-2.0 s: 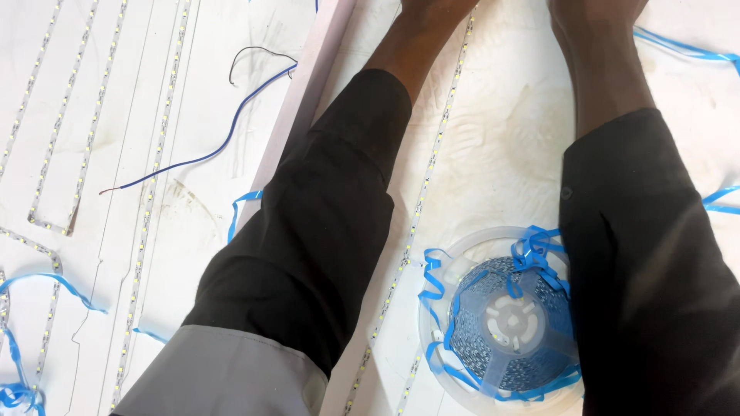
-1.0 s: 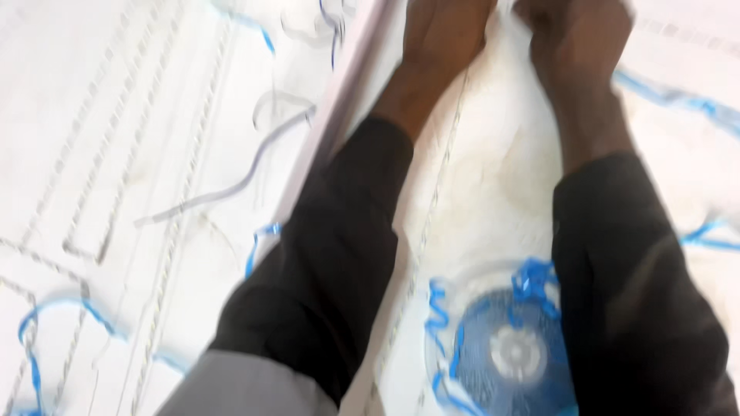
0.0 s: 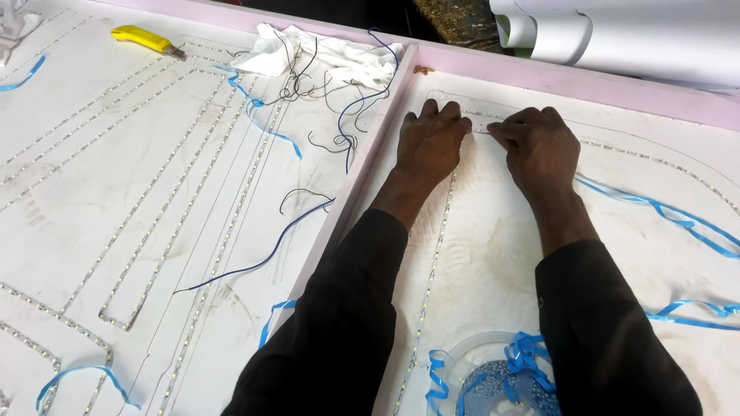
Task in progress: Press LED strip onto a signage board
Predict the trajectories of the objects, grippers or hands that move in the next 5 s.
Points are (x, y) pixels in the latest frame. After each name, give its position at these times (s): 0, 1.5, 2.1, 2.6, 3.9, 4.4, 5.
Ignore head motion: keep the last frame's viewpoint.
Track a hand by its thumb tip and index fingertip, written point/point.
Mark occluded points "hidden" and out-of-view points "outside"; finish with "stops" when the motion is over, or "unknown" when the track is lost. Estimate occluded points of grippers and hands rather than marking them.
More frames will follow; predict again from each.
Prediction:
LED strip: (479, 132) (488, 134) (547, 152) (562, 157) (626, 183) (620, 177) (619, 177)
blue backing tape: (526, 352) (526, 352) (526, 352) (526, 352) (596, 406) (580, 401) (580, 403)
left hand: (452, 143)/(464, 133) (464, 135)/(470, 124) (511, 181)/(507, 143) (516, 176)/(506, 140) (573, 200)/(567, 164) (595, 197)/(578, 165) (593, 197)/(571, 158)
right hand: (506, 134)/(493, 130) (514, 140)/(505, 140) (611, 159)/(592, 152) (635, 177)/(616, 170) outside (665, 194)/(660, 196) (673, 189)/(671, 192)

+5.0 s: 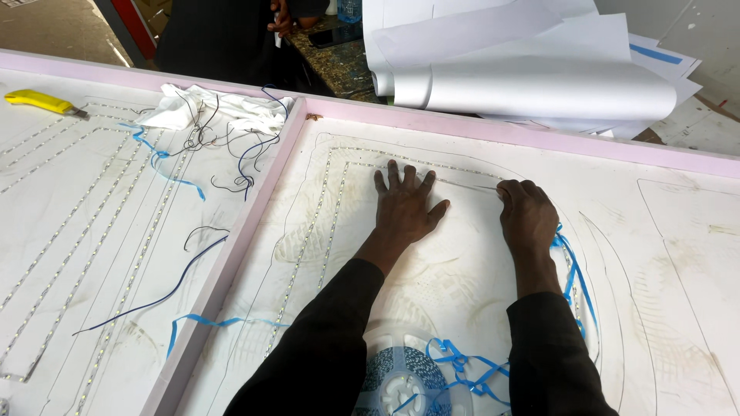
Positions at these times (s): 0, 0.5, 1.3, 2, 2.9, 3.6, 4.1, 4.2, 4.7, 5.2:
LED strip: (466, 185) (477, 184) (486, 189) (504, 196) (519, 208) (527, 219) (534, 237) (533, 243) (535, 274) (547, 262)
blue backing tape: (465, 367) (465, 363) (471, 372) (479, 377) (477, 396) (478, 401) (487, 414) outside outside outside
left hand: (446, 202)/(431, 174) (452, 205)/(447, 177) (473, 209)/(471, 188) (480, 212)/(487, 186) (499, 220)/(499, 199) (513, 233)/(515, 209) (522, 247)/(523, 222) (521, 250)/(522, 224) (527, 245)/(523, 224) (531, 234)/(517, 221)
right hand: (504, 190)/(504, 192) (507, 187)/(508, 188) (505, 193)/(518, 200) (529, 204)/(524, 203) (552, 228)/(545, 224) (554, 235)/(546, 229) (558, 262)/(550, 259) (561, 269)/(551, 267) (556, 377)/(534, 373) (545, 354)/(540, 346)

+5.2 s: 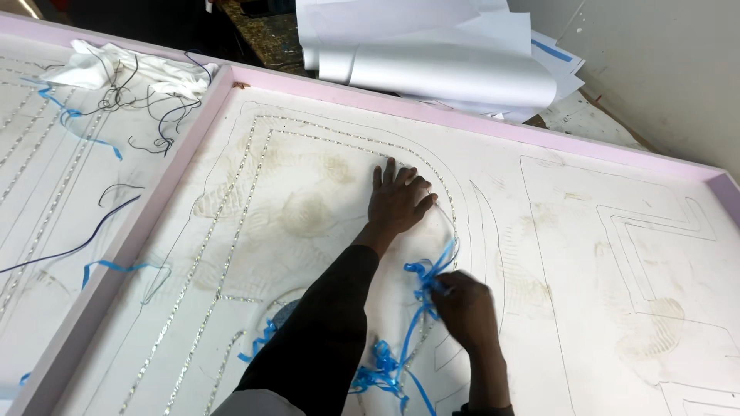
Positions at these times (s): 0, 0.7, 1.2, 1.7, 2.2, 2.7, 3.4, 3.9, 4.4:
LED strip: (446, 220) (432, 228) (421, 244) (439, 243) (452, 248) (460, 246) (450, 254) (439, 265) (437, 274)
blue backing tape: (393, 352) (406, 360) (403, 360) (405, 376) (411, 363) (422, 344) (419, 352) (406, 354) (399, 359)
left hand: (433, 196)/(426, 186) (432, 203)/(433, 189) (431, 214)/(441, 207) (429, 221)/(442, 209) (433, 221)/(443, 211) (439, 213)/(441, 204) (442, 217)/(441, 208) (447, 233)/(443, 222) (450, 251)/(442, 239)
right hand: (433, 288)/(432, 284) (451, 278)/(465, 297) (416, 271)/(432, 278) (430, 297)/(434, 296) (449, 289)/(455, 297) (473, 296)/(477, 300) (470, 315)/(460, 310) (442, 317)/(434, 308) (436, 317)/(430, 308)

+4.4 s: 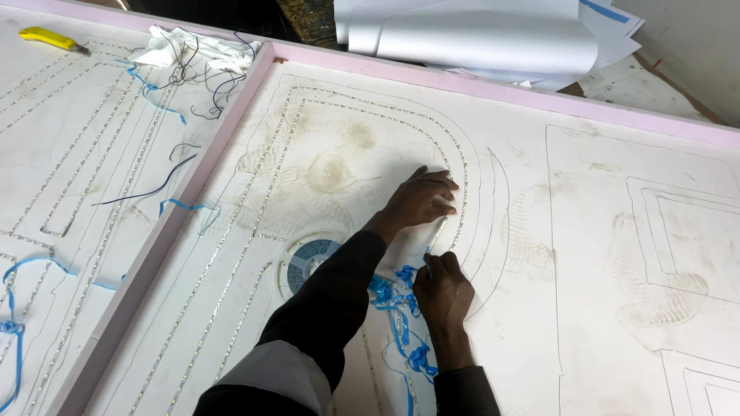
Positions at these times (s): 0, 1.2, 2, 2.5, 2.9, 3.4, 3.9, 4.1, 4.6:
LED strip: (439, 231) (452, 199) (438, 214) (434, 223) (432, 230) (428, 240) (432, 232) (435, 228) (418, 258)
blue backing tape: (397, 300) (409, 296) (398, 299) (394, 297) (392, 294) (394, 295) (395, 294) (392, 300) (388, 337)
left hand: (455, 212)/(449, 201) (448, 157)/(446, 145) (444, 169)/(443, 163) (449, 190)/(444, 172) (449, 205)/(448, 183) (446, 224)/(449, 195) (437, 246)/(442, 215) (428, 246)/(437, 227) (395, 290)/(391, 296)
right hand: (432, 267)/(427, 259) (469, 255)/(463, 245) (432, 268)/(424, 262) (427, 268)/(421, 263) (427, 269)/(421, 263) (423, 268)/(419, 261) (417, 264)/(414, 259) (409, 276)/(408, 270) (400, 322)/(392, 313)

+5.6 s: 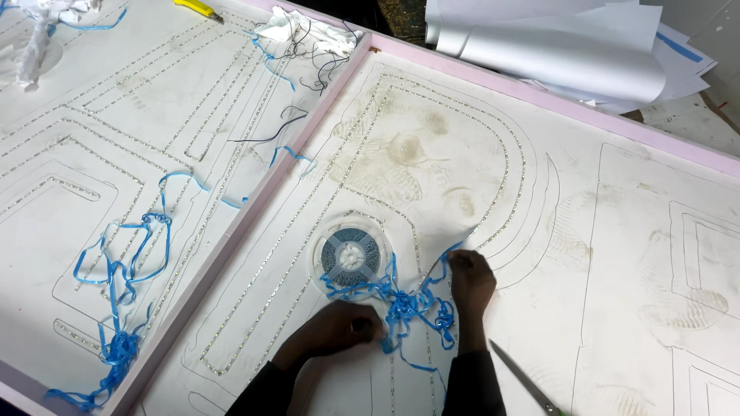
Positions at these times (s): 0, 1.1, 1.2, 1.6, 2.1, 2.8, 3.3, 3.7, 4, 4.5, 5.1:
LED strip: (472, 231) (453, 246) (454, 247) (458, 243) (461, 248) (456, 250) (445, 255) (435, 254) (430, 249) (431, 248) (431, 241)
blue backing tape: (407, 306) (394, 329) stops
left hand: (371, 331)/(380, 338) (417, 270)/(421, 264) (426, 277)/(422, 260) (421, 258)/(424, 258) (429, 269)/(440, 263) (424, 269)/(433, 263) (418, 267)/(427, 263) (413, 261)/(417, 265) (406, 252)/(406, 252) (408, 248)/(419, 243) (409, 226)/(410, 227)
right hand: (453, 257)/(451, 254) (477, 246)/(481, 228) (486, 239)/(486, 224) (490, 244)/(488, 225) (489, 247)/(479, 225) (480, 248)/(474, 235) (472, 253)/(460, 244) (465, 257)/(452, 249) (465, 258)/(449, 253) (451, 250)/(449, 246) (453, 254)/(452, 246)

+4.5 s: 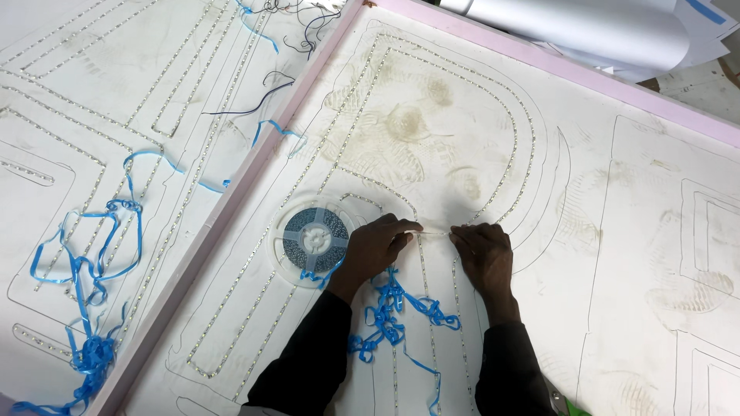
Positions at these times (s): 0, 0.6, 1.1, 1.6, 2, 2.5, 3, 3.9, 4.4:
LED strip: (435, 232) (433, 223) (432, 216) (435, 211) (435, 210) (431, 205) (427, 200) (425, 192) (414, 190)
left hand: (410, 234)/(421, 228) (410, 208)/(411, 208) (415, 196)/(414, 196) (428, 186)/(425, 188) (430, 186)/(427, 187) (431, 188)/(427, 187) (422, 189)/(415, 187) (421, 180)/(421, 180) (393, 175)/(392, 174)
right hand: (455, 234)/(453, 230) (456, 237)/(455, 228) (453, 233)/(452, 224) (449, 233)/(446, 226) (449, 231)/(451, 224) (441, 218)/(449, 220) (431, 207)/(440, 210) (435, 203)/(431, 198) (436, 202)/(431, 197)

